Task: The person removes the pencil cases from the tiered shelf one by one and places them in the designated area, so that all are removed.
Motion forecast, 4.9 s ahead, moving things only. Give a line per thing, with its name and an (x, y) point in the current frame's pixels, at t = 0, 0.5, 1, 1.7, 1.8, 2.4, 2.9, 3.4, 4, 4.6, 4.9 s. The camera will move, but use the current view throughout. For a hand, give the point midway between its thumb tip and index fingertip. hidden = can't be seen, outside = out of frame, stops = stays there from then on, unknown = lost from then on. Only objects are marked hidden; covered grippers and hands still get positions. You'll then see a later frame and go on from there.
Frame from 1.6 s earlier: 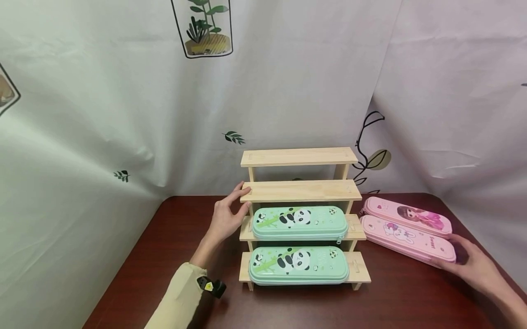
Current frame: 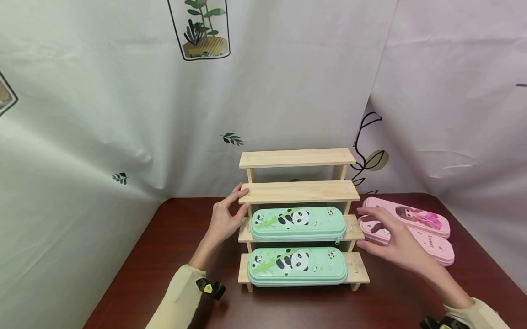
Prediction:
right hand: (358, 230) (345, 229) (337, 228) (329, 227) (329, 227) (325, 227) (325, 227) (325, 228) (328, 228) (333, 226) (337, 227)

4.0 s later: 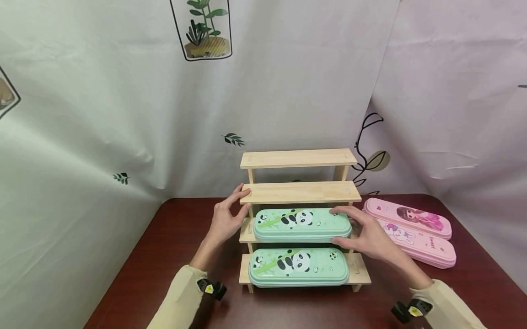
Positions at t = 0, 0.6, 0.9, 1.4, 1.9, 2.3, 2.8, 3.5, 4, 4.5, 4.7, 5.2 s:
green panda pencil case: (302, 224) (307, 222) (309, 223) (318, 223) (328, 223) (335, 226) (348, 228) (366, 231) (379, 233) (391, 233) (396, 234) (407, 235)
right hand: (330, 228) (335, 227) (338, 227) (349, 229) (360, 232) (370, 235) (384, 239) (405, 243) (418, 247) (433, 250) (438, 251) (452, 255)

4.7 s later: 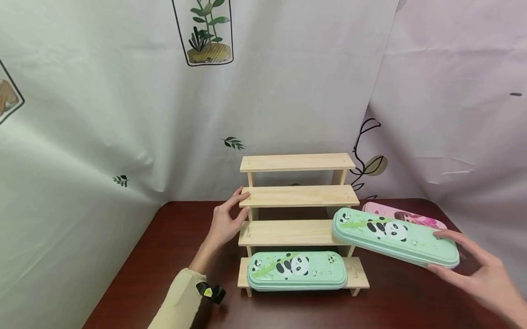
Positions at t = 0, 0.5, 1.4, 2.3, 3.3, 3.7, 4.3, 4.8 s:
green panda pencil case: (394, 237) (405, 238) (422, 242) (437, 248) (436, 257) (433, 261) (427, 266) (421, 270)
right hand: (436, 254) (449, 258) (469, 263) (485, 270) (480, 282) (476, 282) (468, 287) (460, 284)

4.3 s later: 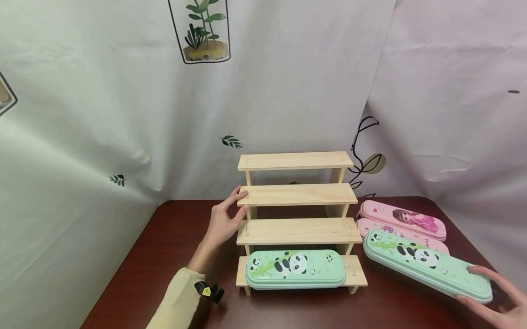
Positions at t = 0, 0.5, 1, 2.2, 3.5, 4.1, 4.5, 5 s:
green panda pencil case: (425, 264) (419, 268) (414, 271) (407, 270) stops
right hand: (466, 284) (458, 282) (450, 286) (439, 284) (450, 277) (393, 275) (360, 277) (342, 278)

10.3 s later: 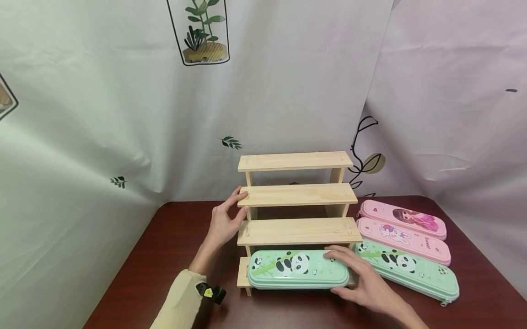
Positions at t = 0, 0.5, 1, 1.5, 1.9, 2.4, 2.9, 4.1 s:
green panda pencil case: (298, 270) (303, 270) (310, 269) (320, 269) (331, 270) (358, 273) (369, 276) (403, 282)
right hand: (326, 277) (331, 278) (339, 279) (349, 281) (363, 285) (391, 292) (407, 295) (445, 306)

